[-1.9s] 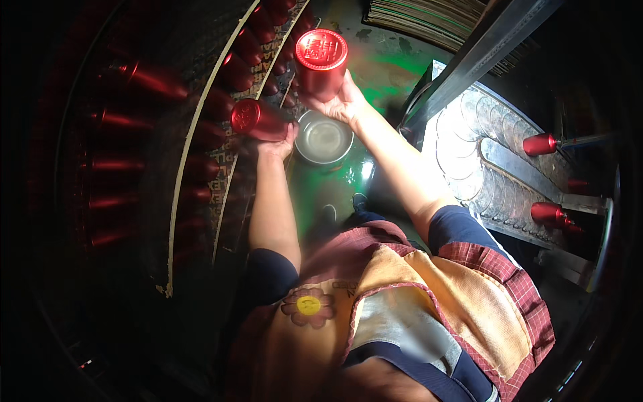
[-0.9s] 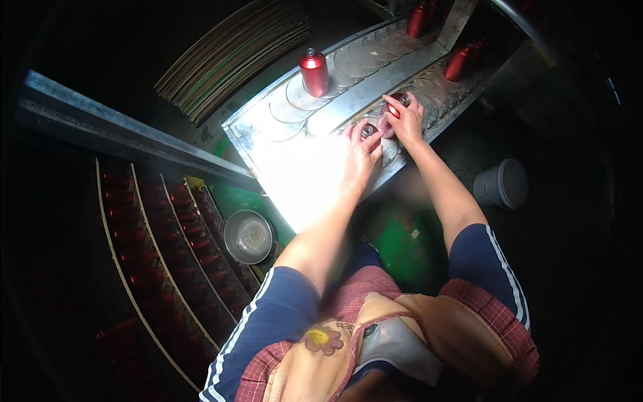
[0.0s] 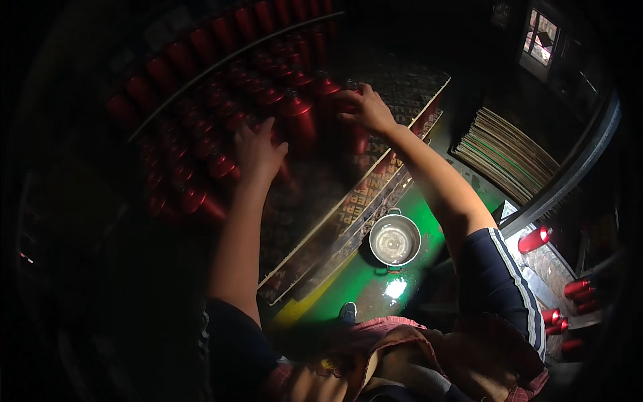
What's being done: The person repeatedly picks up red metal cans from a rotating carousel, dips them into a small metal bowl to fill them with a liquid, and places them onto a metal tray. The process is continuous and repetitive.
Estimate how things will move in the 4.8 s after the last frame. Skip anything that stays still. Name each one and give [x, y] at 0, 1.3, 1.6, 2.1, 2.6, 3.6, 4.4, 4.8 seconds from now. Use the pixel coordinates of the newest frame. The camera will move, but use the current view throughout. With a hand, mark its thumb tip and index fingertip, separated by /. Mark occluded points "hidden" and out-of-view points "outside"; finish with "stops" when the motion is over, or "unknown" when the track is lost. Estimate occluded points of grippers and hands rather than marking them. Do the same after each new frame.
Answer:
red metal bottle: [354, 123] [462, 211] [483, 285] [539, 318] [550, 319] hidden hidden hidden
red metal bottle: [269, 153] [369, 202] [395, 247] [530, 306] [535, 313] hidden hidden hidden
red metal bottle: hidden hidden hidden hidden hidden [341, 149] [417, 169] [474, 296]
red metal bottle: hidden hidden hidden hidden hidden [230, 194] [361, 179] [348, 239]
left hand: [282, 147]/[267, 120] [373, 204]/[386, 203] [392, 225]/[403, 231] [523, 314]/[530, 312] [462, 289]/[469, 287] [219, 190]/[204, 176] [367, 177]/[375, 176] [346, 216]/[356, 222]
right hand: [343, 119]/[338, 96] [465, 212]/[447, 203] [501, 291]/[495, 283] [529, 310]/[538, 306] [467, 301]/[469, 297] [356, 144]/[362, 127] [426, 168]/[407, 163] [495, 302]/[490, 297]

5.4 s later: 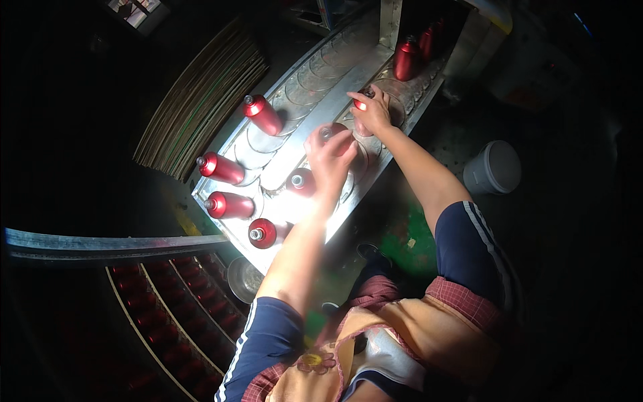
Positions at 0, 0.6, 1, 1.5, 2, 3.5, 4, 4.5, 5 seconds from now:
red metal bottle: [365, 113] [361, 125] hidden hidden hidden hidden hidden hidden hidden
red metal bottle: hidden hidden hidden outside [165, 337] [332, 180] [324, 207] hidden hidden
red metal bottle: hidden hidden hidden outside outside [273, 233] [294, 233] hidden hidden
red metal bottle: hidden hidden hidden hidden hidden hidden hidden outside [170, 394]
left hand: [351, 146]/[348, 133] [309, 284]/[308, 276] outside outside outside/[197, 400] [291, 230]/[281, 219] [230, 349]/[225, 345] outside outside
right hand: [352, 110]/[349, 93] [331, 248]/[327, 245] outside outside [162, 313]/[169, 317] [331, 175]/[324, 166] [302, 249]/[293, 249] outside [169, 384]/[154, 375]

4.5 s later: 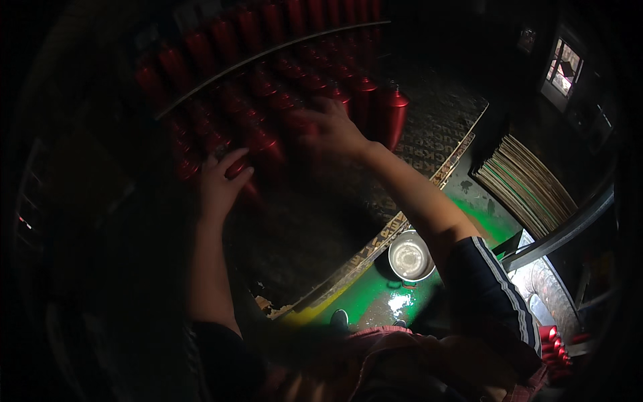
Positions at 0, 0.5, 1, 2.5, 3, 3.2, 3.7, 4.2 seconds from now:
red metal bottle: [309, 136] [406, 194] [469, 215] [544, 344] hidden hidden hidden hidden
red metal bottle: [237, 173] [295, 248] [407, 223] [533, 335] hidden hidden hidden hidden
red metal bottle: [390, 116] [390, 116] [390, 116] [390, 116] [390, 116] [385, 118] [450, 183] [459, 205]
red metal bottle: hidden hidden hidden hidden [281, 141] [285, 140] [356, 208] [400, 217]
left hand: [249, 172]/[244, 152] [263, 254]/[241, 219] [401, 218]/[416, 221] [503, 326]/[508, 325] [283, 142]/[277, 121] [298, 140]/[292, 122] [330, 181]/[328, 168] [398, 212]/[410, 216]
right hand: [310, 142]/[298, 113] [426, 198]/[435, 170] [478, 213]/[458, 209] [526, 344]/[530, 340] [397, 131]/[399, 106] [377, 116]/[376, 100] [474, 184]/[469, 175] [462, 208]/[447, 203]

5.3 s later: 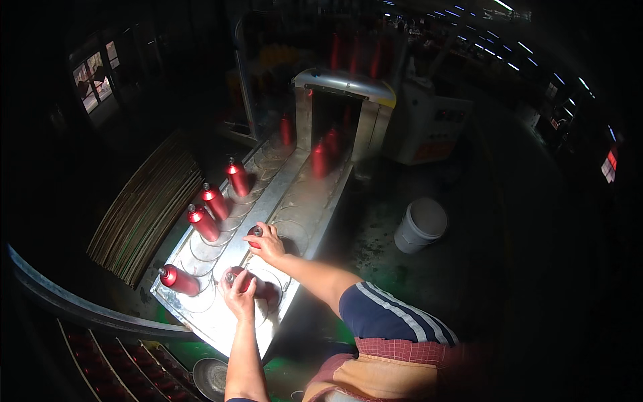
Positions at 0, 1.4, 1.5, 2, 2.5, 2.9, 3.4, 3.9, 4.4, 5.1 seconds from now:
red metal bottle: hidden hidden hidden hidden [154, 390] [148, 382] [286, 328] [298, 232] [307, 215] hidden
red metal bottle: hidden hidden hidden hidden outside outside outside [195, 323] [231, 229] [184, 325]

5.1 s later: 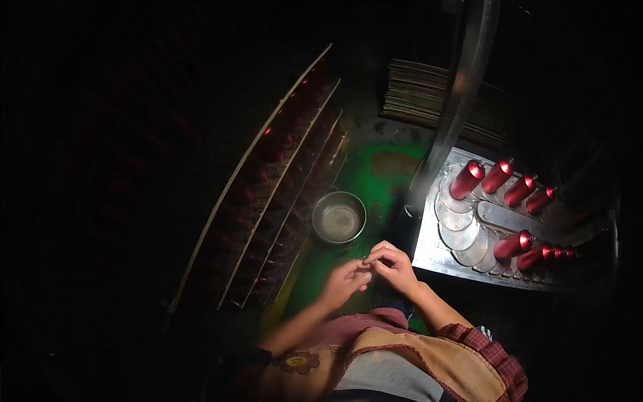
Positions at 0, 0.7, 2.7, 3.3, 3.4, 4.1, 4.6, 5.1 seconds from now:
red metal bottle: hidden [179, 117] [427, 255] [545, 279] [547, 278] hidden hidden hidden
red metal bottle: hidden [126, 192] [304, 218] [419, 195] [461, 175] [527, 197] hidden hidden
left hand: [369, 276]/[372, 265] [129, 185]/[120, 177] [300, 204]/[316, 202] [409, 154]/[412, 144] [452, 145]/[449, 131] [503, 217]/[506, 209] [236, 219]/[236, 210] [141, 189]/[132, 181]
right hand: [372, 264]/[367, 262] [188, 117]/[181, 104] [449, 237]/[438, 231] [550, 273]/[559, 268] [549, 271]/[558, 265] [523, 300]/[526, 295] [297, 194]/[284, 184] [185, 149]/[176, 140]

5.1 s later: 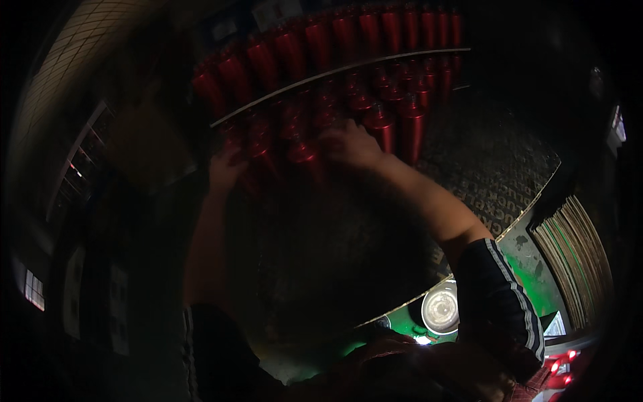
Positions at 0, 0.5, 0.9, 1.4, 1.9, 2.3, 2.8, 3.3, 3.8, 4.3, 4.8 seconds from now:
red metal bottle: [337, 151] [382, 191] [499, 271] [507, 275] [498, 359] hidden hidden hidden hidden hidden hidden
red metal bottle: [239, 169] [232, 228] [375, 351] [445, 274] [420, 296] [454, 375] hidden hidden hidden hidden hidden
left hand: [243, 167]/[235, 150] [206, 228]/[197, 217] [338, 317]/[366, 306] [445, 271]/[461, 273] [425, 291]/[442, 293] [484, 372]/[485, 370] unknown
right hand: [332, 157]/[324, 138] [389, 189]/[395, 165] [535, 274]/[521, 259] [519, 276]/[499, 271] [521, 366]/[515, 357] unknown

